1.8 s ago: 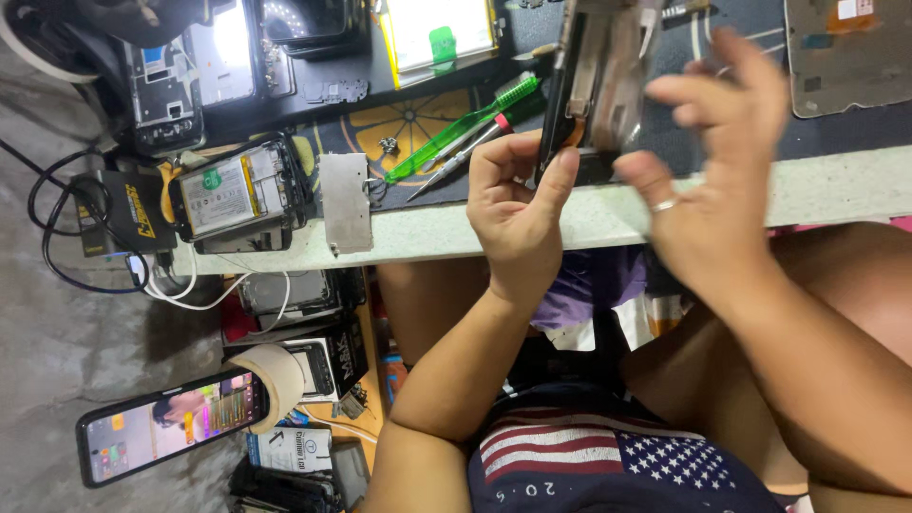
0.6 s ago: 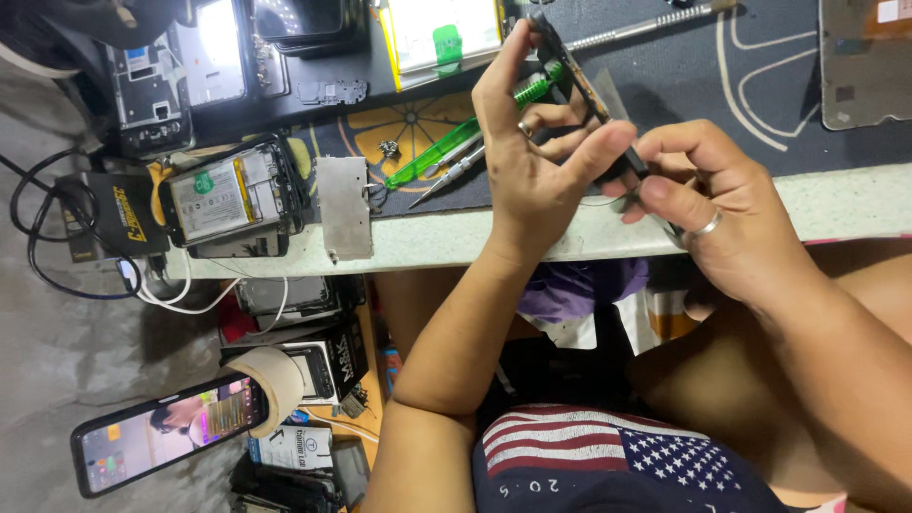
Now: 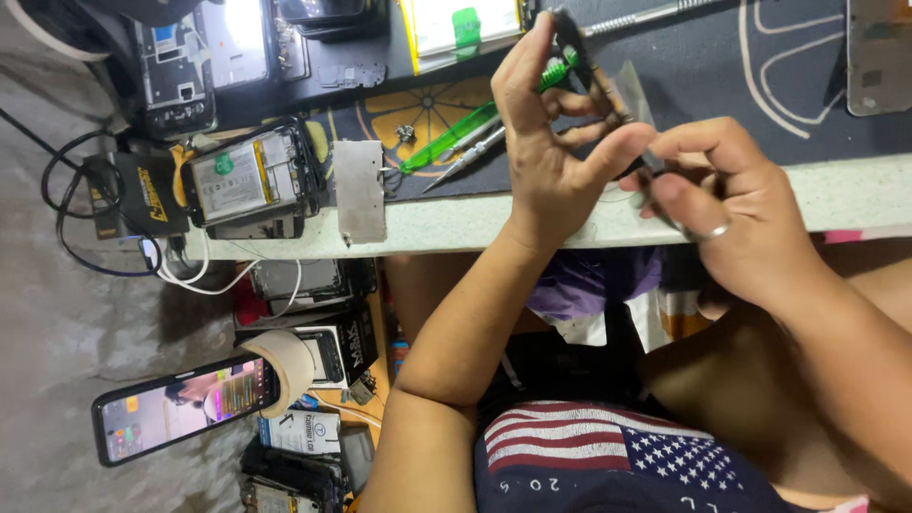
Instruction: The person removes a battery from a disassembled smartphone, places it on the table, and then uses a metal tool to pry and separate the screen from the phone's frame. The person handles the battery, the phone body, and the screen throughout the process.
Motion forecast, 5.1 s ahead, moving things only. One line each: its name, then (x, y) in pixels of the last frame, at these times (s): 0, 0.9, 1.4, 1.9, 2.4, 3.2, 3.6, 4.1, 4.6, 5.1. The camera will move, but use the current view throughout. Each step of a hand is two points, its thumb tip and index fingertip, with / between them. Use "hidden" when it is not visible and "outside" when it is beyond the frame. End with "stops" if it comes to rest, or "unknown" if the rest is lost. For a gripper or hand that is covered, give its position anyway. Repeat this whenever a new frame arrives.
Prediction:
smartphone frame with black screen and orange flex cables: (621, 121) (662, 160) (679, 166) (679, 166) (679, 166) (668, 167) (666, 168) (693, 148) (715, 125) (688, 139)
left hand: (638, 139)/(531, 36) (520, 161)/(506, 128) (514, 168)/(506, 162) (507, 168)/(487, 168) (499, 167)/(485, 164) (565, 207)/(572, 176) (562, 207)/(565, 184) (622, 219)/(610, 117) (630, 197)/(609, 151) (596, 179)/(589, 171)
right hand: (655, 180)/(653, 153) (699, 221)/(706, 128) unknown

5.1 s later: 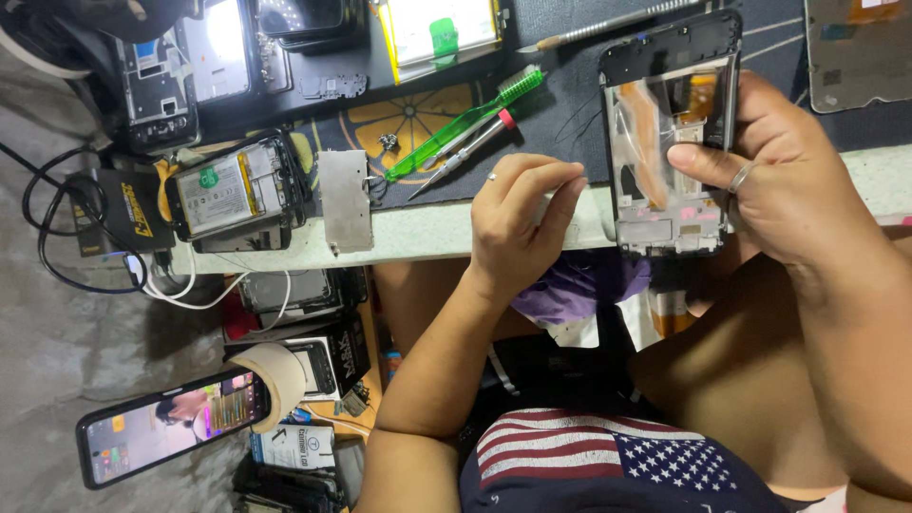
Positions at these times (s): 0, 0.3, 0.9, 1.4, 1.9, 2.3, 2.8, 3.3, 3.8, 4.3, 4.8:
smartphone frame with black screen and orange flex cables: (670, 135) (668, 142) (664, 126) (652, 142) (682, 130) (703, 123) (697, 143) (693, 144) (687, 165) (705, 179) (681, 182)
left hand: (579, 178)/(571, 170) (578, 180)/(571, 173) (597, 233)/(604, 213) (544, 172)/(541, 142) (519, 183)/(520, 154) (409, 228)/(421, 209) (551, 201)/(556, 155) (531, 199)/(557, 166) (530, 196)/(545, 159) (527, 197)/(545, 156) (533, 200)/(531, 166)
right hand: (675, 156)/(678, 100) (672, 150)/(675, 110) (687, 125)/(686, 85) (735, 127)/(746, 98) (790, 133)/(793, 105) (786, 132)/(795, 92) (795, 110)/(781, 87) (799, 96)/(772, 79) (792, 127)/(779, 106) (848, 125)/(787, 118) (773, 178)/(727, 118)

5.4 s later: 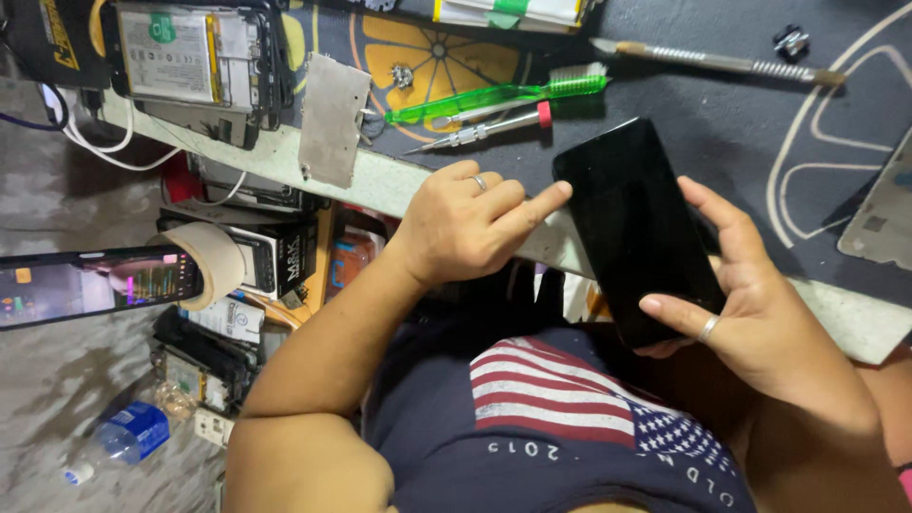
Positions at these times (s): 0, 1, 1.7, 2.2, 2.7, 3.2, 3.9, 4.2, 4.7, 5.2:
smartphone frame with black screen and orange flex cables: (640, 232) (646, 242) (643, 243) (655, 232) (612, 204) (798, 87) outside outside (884, 102) (894, 99)
left hand: (526, 219)/(564, 183) (526, 247)/(582, 215) (522, 200)/(549, 158) (523, 204)/(539, 183) (545, 216)/(544, 207) (692, 253)/(709, 179) (789, 225)/(813, 202) (775, 229)/(800, 208) (777, 123)/(827, 57) (741, 154)/(817, 121)
right hand: (650, 310)/(677, 186) (676, 304)/(685, 185) (664, 307)/(677, 188) (659, 303)/(706, 177) (621, 279)/(693, 169) (769, 244)/(852, 70) outside/(832, 78) outside/(846, 84) outside/(779, 81) outside/(836, 35)

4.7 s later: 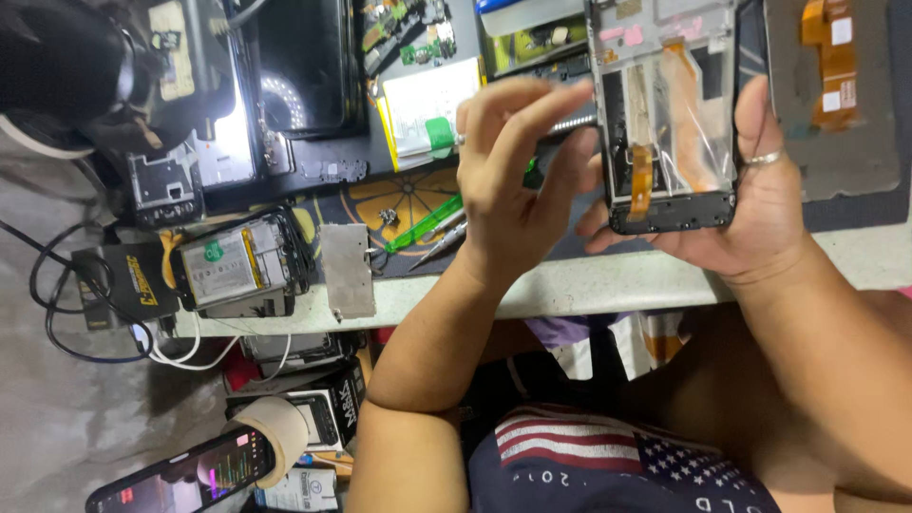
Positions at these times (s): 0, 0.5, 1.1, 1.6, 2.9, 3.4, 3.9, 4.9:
smartphone frame with black screen and orange flex cables: (665, 100) (669, 96) (632, 118) (636, 110) (613, 133) (605, 135) (602, 132) (610, 131)
left hand: (591, 136)/(582, 97) (590, 162)/(607, 127) (593, 146)/(591, 134) (595, 149)/(589, 141) (580, 128)/(563, 126) (571, 123)/(558, 119) (571, 119)/(544, 108) (581, 144)/(528, 81)
right hand: (772, 79)/(611, 114) (773, 76)/(626, 78) (735, 90)/(598, 89) (728, 100)/(607, 131) (700, 112)/(576, 137) (697, 110)/(570, 142) (686, 123)/(565, 152) (700, 119)/(577, 137)

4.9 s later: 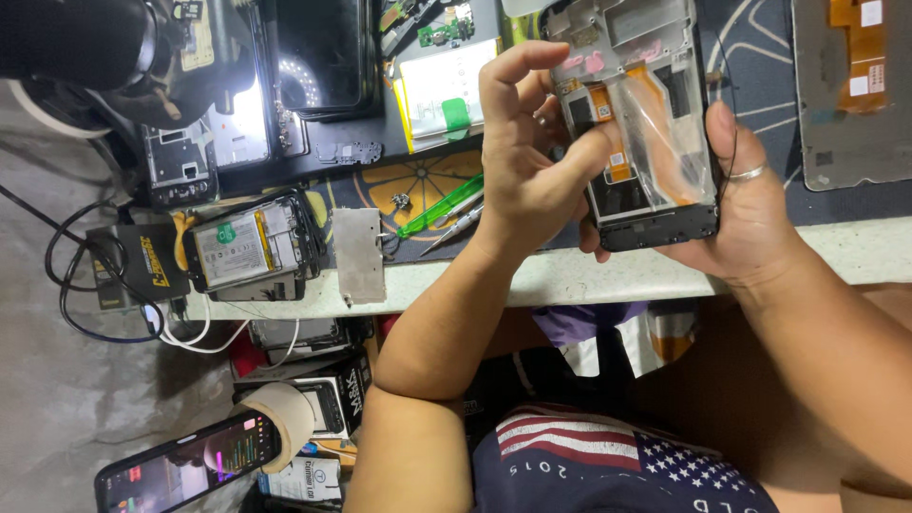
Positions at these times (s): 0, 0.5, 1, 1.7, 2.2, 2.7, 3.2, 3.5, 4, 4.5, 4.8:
smartphone frame with black screen and orange flex cables: (634, 118) (621, 128) (614, 129) (637, 128) (752, 47) (730, 46) (767, 57) (767, 58) (753, 66) stops
left hand: (604, 131)/(552, 65) (588, 120)/(542, 63) (582, 115)/(542, 67) (606, 104)/(590, 93) (724, 235)/(716, 190) (716, 204)/(708, 181) (653, 169)/(651, 143) (599, 117)/(597, 81) (578, 109)/(590, 73) (622, 152)/(610, 65) (622, 153)/(606, 68)
right hand: (730, 107)/(597, 126) (714, 130)/(577, 149) (704, 133)/(574, 152) (737, 114)/(602, 129) (845, 56)/(730, 49) (851, 51)/(712, 39) outside/(841, 47) outside/(892, 44) outside/(879, 100) outside/(894, 102) outside/(890, 107)

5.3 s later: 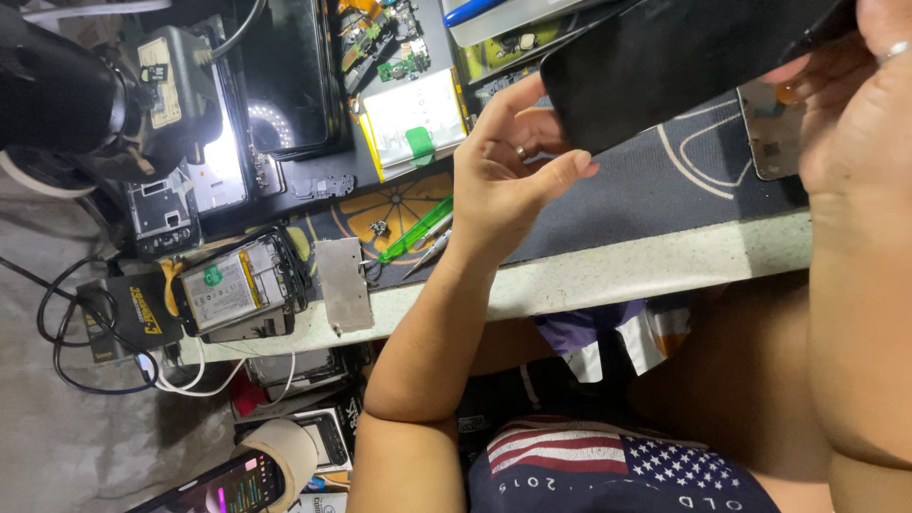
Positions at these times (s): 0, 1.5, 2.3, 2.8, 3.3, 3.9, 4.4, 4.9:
smartphone frame with black screen and orange flex cables: (695, 64) (663, 90) (610, 194) (569, 146) (621, 169) (658, 130) (631, 280) (622, 285)
left hand: (582, 159)/(556, 81) (611, 190)/(623, 197) (554, 238)/(549, 90) (505, 175)/(467, 83) (549, 179)/(518, 98) (363, 262)/(348, 263) (426, 233)/(427, 224) (459, 196)/(464, 172)
right hand: (876, 28)/(830, 69) (658, 136)/(652, 51) (659, 268)/(585, 159) (731, 172)/(803, 4) (682, 237)/(687, 195) (723, 211)/(705, 201) (670, 293)/(638, 264) (660, 298)/(634, 273)

